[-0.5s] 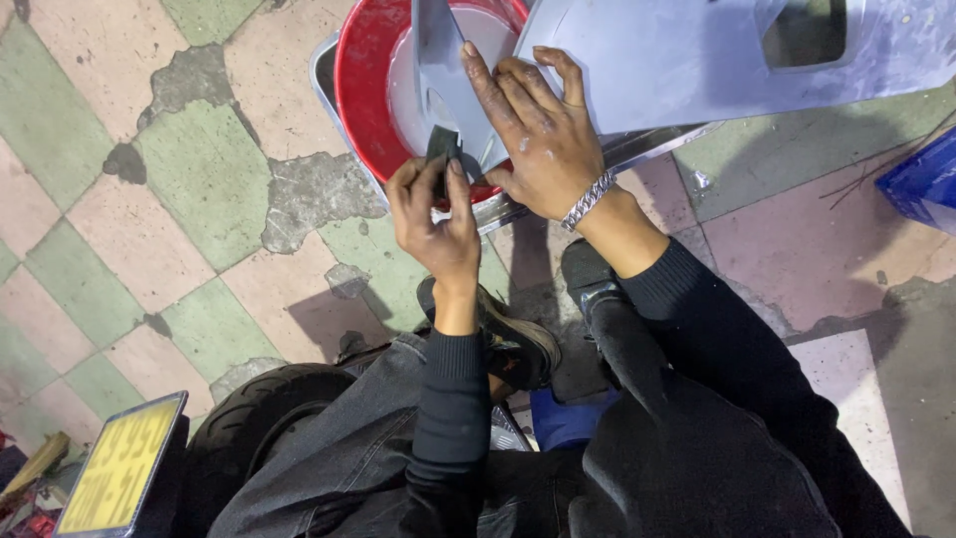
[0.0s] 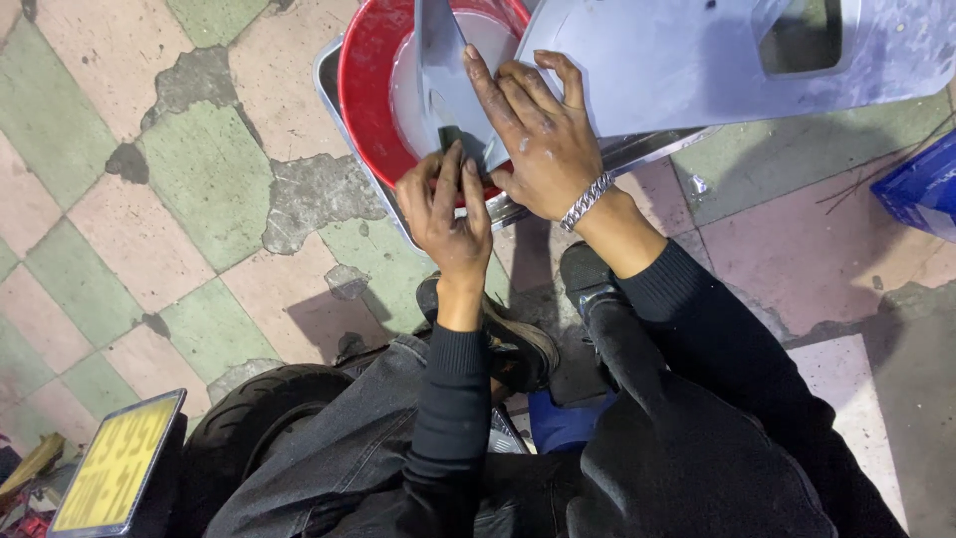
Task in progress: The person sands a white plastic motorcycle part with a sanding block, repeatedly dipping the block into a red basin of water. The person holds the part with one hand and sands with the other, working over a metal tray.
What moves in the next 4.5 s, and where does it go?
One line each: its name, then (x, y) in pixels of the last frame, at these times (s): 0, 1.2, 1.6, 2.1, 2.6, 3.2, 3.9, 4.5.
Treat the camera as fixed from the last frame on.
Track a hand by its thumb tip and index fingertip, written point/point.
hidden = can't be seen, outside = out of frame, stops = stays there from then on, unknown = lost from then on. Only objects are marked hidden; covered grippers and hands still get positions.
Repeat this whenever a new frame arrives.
dark sanding block: (459, 149) (447, 153) (450, 162) (457, 175) (461, 172) (458, 134) (468, 168) (454, 108)
white plastic motorcycle panel: (657, 64) (654, 62) (655, 64) (659, 61) (665, 54) stops
left hand: (463, 164)/(451, 146) (487, 178)/(437, 131) (491, 183)/(441, 138) (482, 206)/(456, 164) (456, 167)/(436, 160) (454, 140)/(458, 163) (466, 162)/(437, 125) (444, 110)/(437, 150)
right hand: (482, 169)/(471, 51) (492, 175)/(469, 43) (489, 176)/(470, 44) (489, 180)/(469, 37) (498, 182)/(479, 29) (507, 188)/(483, 35) stops

